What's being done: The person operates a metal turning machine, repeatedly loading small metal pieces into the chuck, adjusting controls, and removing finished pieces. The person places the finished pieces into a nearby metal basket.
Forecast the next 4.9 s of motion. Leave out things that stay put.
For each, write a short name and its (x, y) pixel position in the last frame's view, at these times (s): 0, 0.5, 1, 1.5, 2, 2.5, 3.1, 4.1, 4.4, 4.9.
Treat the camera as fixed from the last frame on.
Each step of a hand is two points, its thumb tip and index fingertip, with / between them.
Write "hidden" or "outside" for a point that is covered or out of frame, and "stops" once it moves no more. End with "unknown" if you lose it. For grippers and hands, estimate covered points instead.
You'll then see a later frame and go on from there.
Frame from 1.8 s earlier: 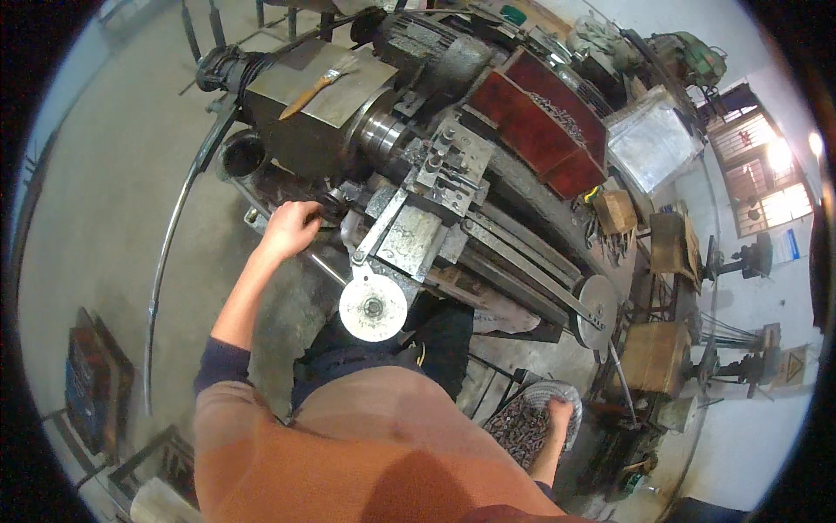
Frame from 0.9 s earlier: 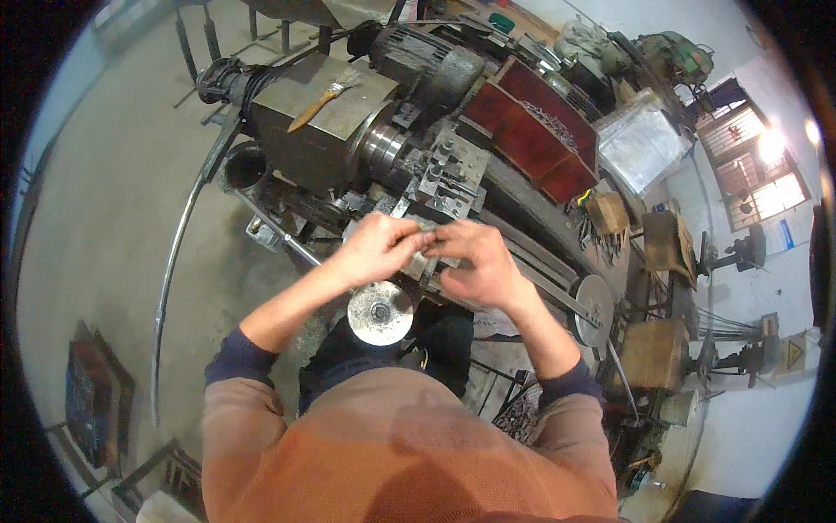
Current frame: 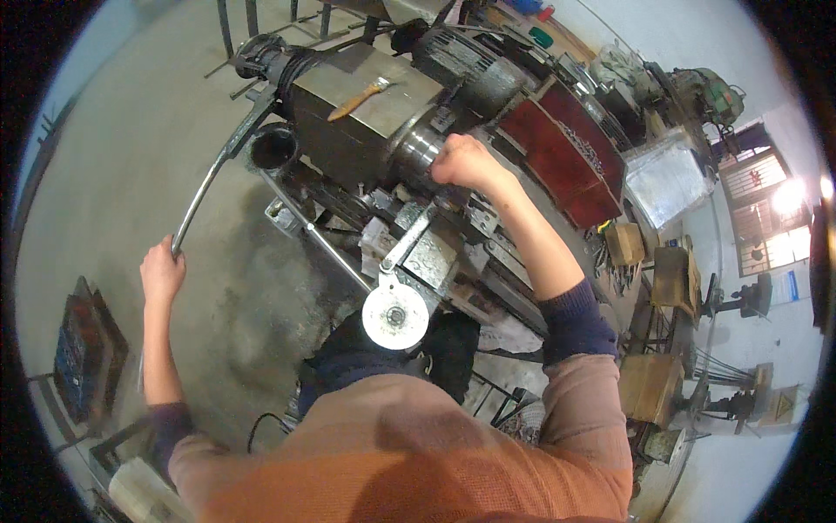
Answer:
long steel chuck lever: (200, 196) (173, 153) (172, 166) stops
steel feed lever with pale disc: (324, 243) (324, 243) (324, 243) (322, 243) (319, 249) (322, 249) (317, 251) (289, 300) (292, 295) (292, 294)
steel feed lever with grey disc: (620, 398) (620, 398) (620, 398) (613, 394) (588, 406) (584, 409) (582, 404) (590, 415) (583, 412) (593, 399)
steel tool slide block: (480, 188) (480, 188) (480, 188) (467, 186) (470, 189) (469, 188) (455, 180) (449, 205) (447, 206) (441, 198)
left hand: (175, 252)/(167, 244) (144, 180)/(144, 167) (257, 205)/(255, 196) (265, 170)/(263, 184) (277, 180)/(274, 179) (280, 179)/(277, 176) (269, 177)/(272, 181) (202, 270)/(198, 266) (199, 263)/(193, 256) (198, 258)/(196, 255)
right hand: (440, 172)/(445, 167) (451, 177)/(447, 165) (596, 332)/(599, 317) (604, 402)/(611, 398) (574, 429)/(576, 432) (571, 430)/(574, 434) (567, 425)/(571, 432) (582, 425)/(584, 434) (569, 430)/(572, 438) (584, 402)/(591, 403)

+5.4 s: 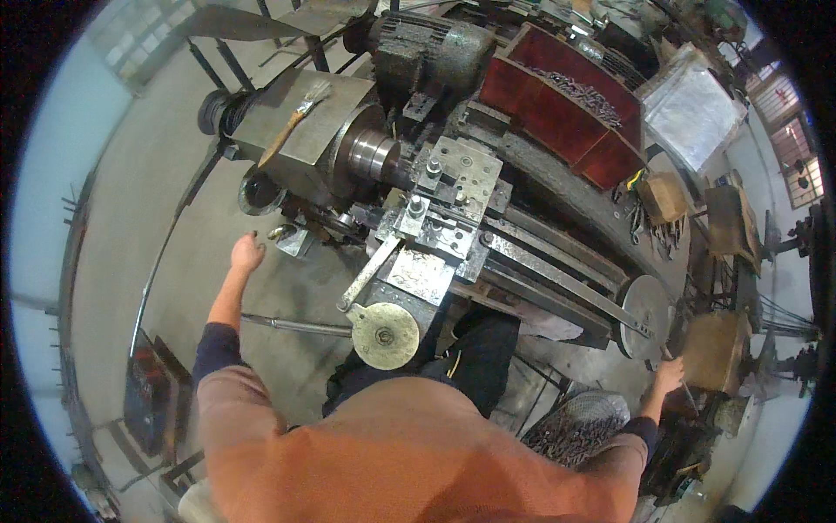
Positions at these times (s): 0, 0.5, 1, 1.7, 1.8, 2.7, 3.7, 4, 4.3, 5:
long steel chuck lever: (171, 229) (171, 229) (171, 229) (192, 253) (181, 254) (181, 254) (181, 254) (181, 254) (188, 252) (166, 236)
small hollow metal cylinder: hidden (410, 166) (410, 166) (404, 177) (400, 228) (411, 252) (405, 169) stops
left hand: (258, 248)/(252, 238) (291, 242)/(287, 235) (207, 214)/(206, 205) (215, 259)/(209, 261) (264, 227)/(269, 235) (392, 248)/(414, 267) (208, 225)/(210, 221) (181, 293)/(176, 287) (195, 294)/(189, 290) (251, 230)/(247, 227)
right hand: (663, 361)/(679, 359) (645, 386)/(656, 380) (491, 175)/(479, 148) (413, 192)/(406, 180) (411, 237)/(397, 223) (426, 294)/(405, 270) (413, 175)/(414, 164) (407, 171)/(410, 161) (404, 167)/(413, 162) (473, 171)/(462, 151)

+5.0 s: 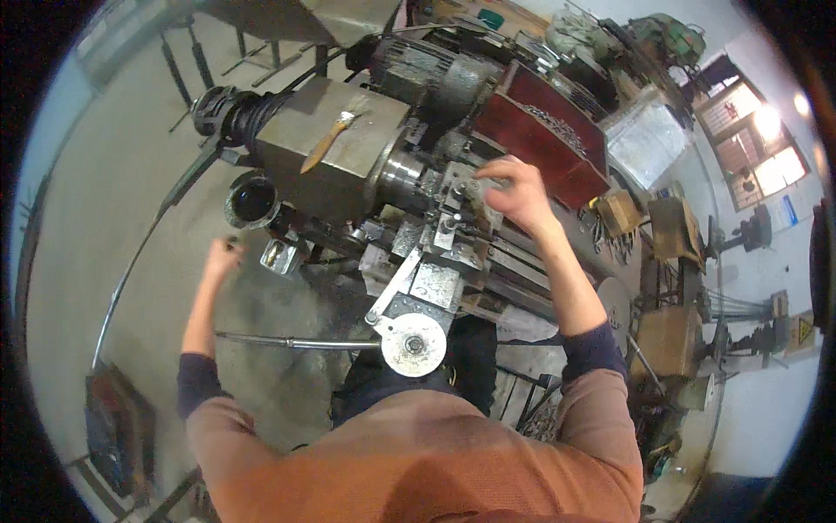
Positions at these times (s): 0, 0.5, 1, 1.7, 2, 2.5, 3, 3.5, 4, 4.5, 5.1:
long steel chuck lever: (150, 231) (150, 231) (150, 231) (150, 231) (150, 231) (150, 231) (150, 231) (150, 231) (150, 231) (150, 231) (193, 245)
steel feed lever with pale disc: (311, 344) (311, 344) (308, 351) (307, 342) (303, 343) (316, 290) (321, 291) (318, 290) (313, 284) stops
steel feed lever with grey disc: (644, 363) (645, 350) (628, 381) (611, 380) (610, 375) (627, 380) (610, 378) (638, 368) stops
left hand: (238, 245)/(233, 241) (248, 267)/(244, 255) (220, 327)/(223, 332) (211, 299)/(211, 296) (207, 306)/(206, 303) (249, 232)/(249, 234) (261, 223)/(256, 224) (264, 222)/(258, 222) (282, 250)/(269, 250) (267, 262)/(263, 253) (184, 286)/(170, 301)
right hand: (493, 196)/(483, 178) (630, 331)/(632, 321) (618, 370)/(624, 367) (602, 386)/(606, 386) (604, 383)/(609, 385) (619, 371)/(623, 372) (603, 385)/(610, 387) (628, 357)/(635, 355) (583, 385)/(593, 379) (612, 315)/(617, 298) (421, 202)/(426, 191)

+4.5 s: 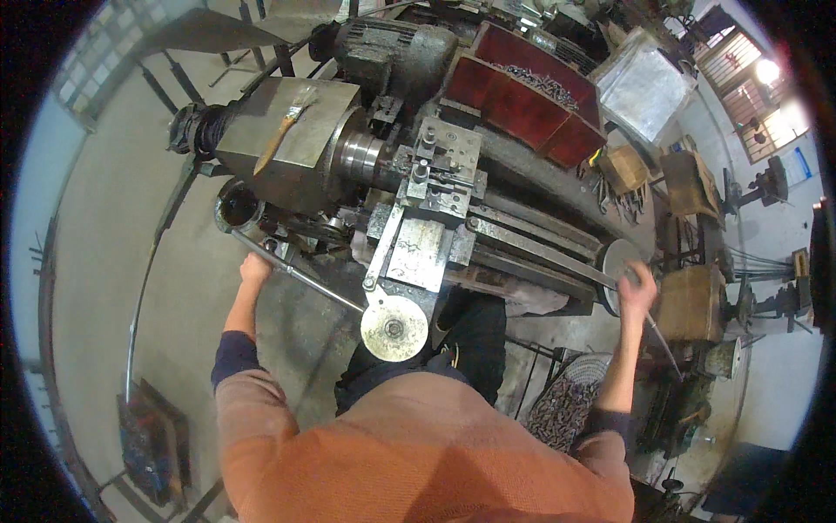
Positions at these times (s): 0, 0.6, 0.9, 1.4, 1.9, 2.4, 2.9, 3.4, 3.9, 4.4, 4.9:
long steel chuck lever: (151, 255) (183, 253) (193, 260) (194, 241) stops
small hollow metal cylinder: hidden hidden (405, 166) (465, 273) (539, 108) hidden hidden hidden hidden hidden hidden
left hand: (265, 256)/(261, 249) (182, 290)/(172, 306) (208, 300)/(193, 299) (474, 290)/(484, 272) (394, 258)/(398, 246) (308, 244)/(304, 234) (298, 237)/(293, 229) (305, 237)/(300, 228) (311, 240)/(305, 233) (306, 229)/(305, 220) (335, 243)/(340, 234)
right hand: (622, 282)/(627, 263) (392, 177)/(398, 165) (427, 202)/(412, 179) (493, 328)/(479, 298) (558, 172)/(553, 138) (550, 339)/(557, 322) (563, 390)/(568, 383) (551, 386)/(556, 376) (554, 382)/(559, 372) (488, 291)/(495, 266) (314, 378)/(310, 345)

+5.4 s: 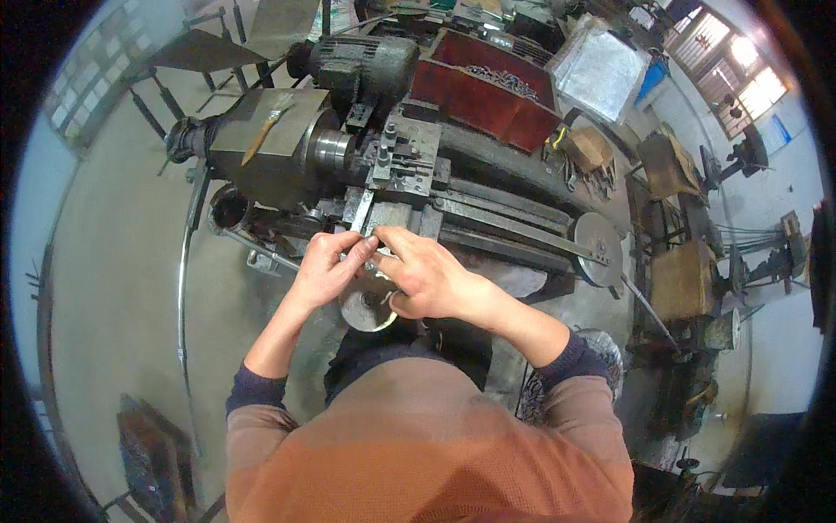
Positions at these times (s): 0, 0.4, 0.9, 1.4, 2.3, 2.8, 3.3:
long steel chuck lever: (183, 255) (183, 255) (183, 255) (185, 265) (146, 265) stops
steel feed lever with pale disc: (277, 258) (277, 258) (277, 258) (277, 258) (277, 258) (277, 258) (294, 271)
steel feed lever with grey disc: (648, 309) (648, 309) (648, 309) (648, 309) (648, 309) (640, 294) (626, 324)
small hollow metal cylinder: (371, 239) (365, 228) (358, 156) stops
left hand: (371, 242)/(367, 256) (362, 225)/(363, 246) (165, 271)/(162, 261) (189, 317)/(178, 308) (257, 262)/(250, 255) (231, 254)/(223, 249) (239, 225)/(228, 225)
right hand: (400, 296)/(371, 256) (389, 265)/(366, 247) (372, 170)/(365, 161) (365, 166)/(360, 159) (485, 190)/(476, 166) (634, 294)/(640, 284) (622, 331)/(628, 333)

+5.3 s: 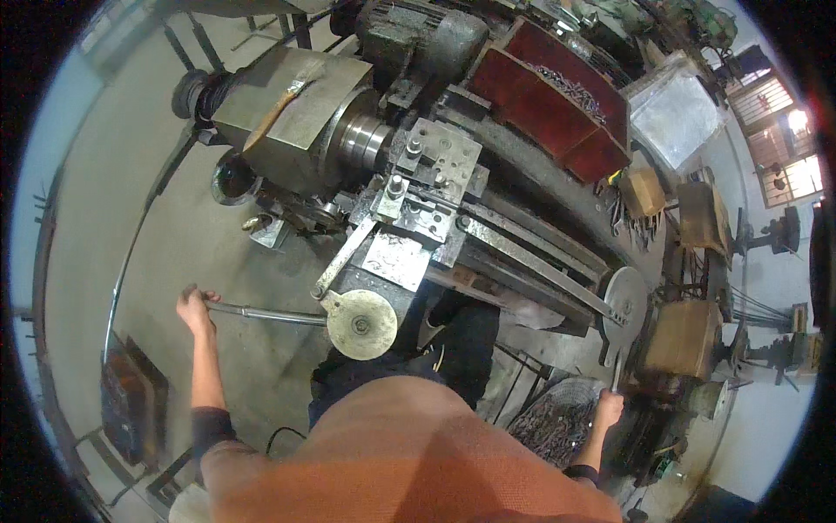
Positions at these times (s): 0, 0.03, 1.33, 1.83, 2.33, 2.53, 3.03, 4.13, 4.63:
long steel chuck lever: (140, 225) (140, 225) (140, 225) (140, 225) (140, 225) (146, 215) (188, 227) (161, 245) (161, 245)
steel feed lever with grey disc: (615, 382) (618, 379) (651, 372) stops
small hollow metal cylinder: (379, 151) (379, 151) (379, 151) hidden hidden hidden (382, 138) (352, 194) (385, 150)
left hand: (197, 292)/(194, 284) (196, 293)/(195, 285) (259, 235)/(249, 234) (181, 207)/(184, 201) (192, 196)/(196, 192) (147, 204)/(143, 195) (174, 276)/(169, 291) (352, 195)/(347, 212) (155, 263)/(147, 258)
right hand: (607, 392)/(612, 396) (610, 390)/(615, 396) (591, 340)/(588, 326) (257, 423)/(238, 415) (287, 451)/(264, 464) (351, 231)/(328, 211) (384, 145)/(394, 136) (383, 222)/(362, 209) (393, 157)/(391, 147)

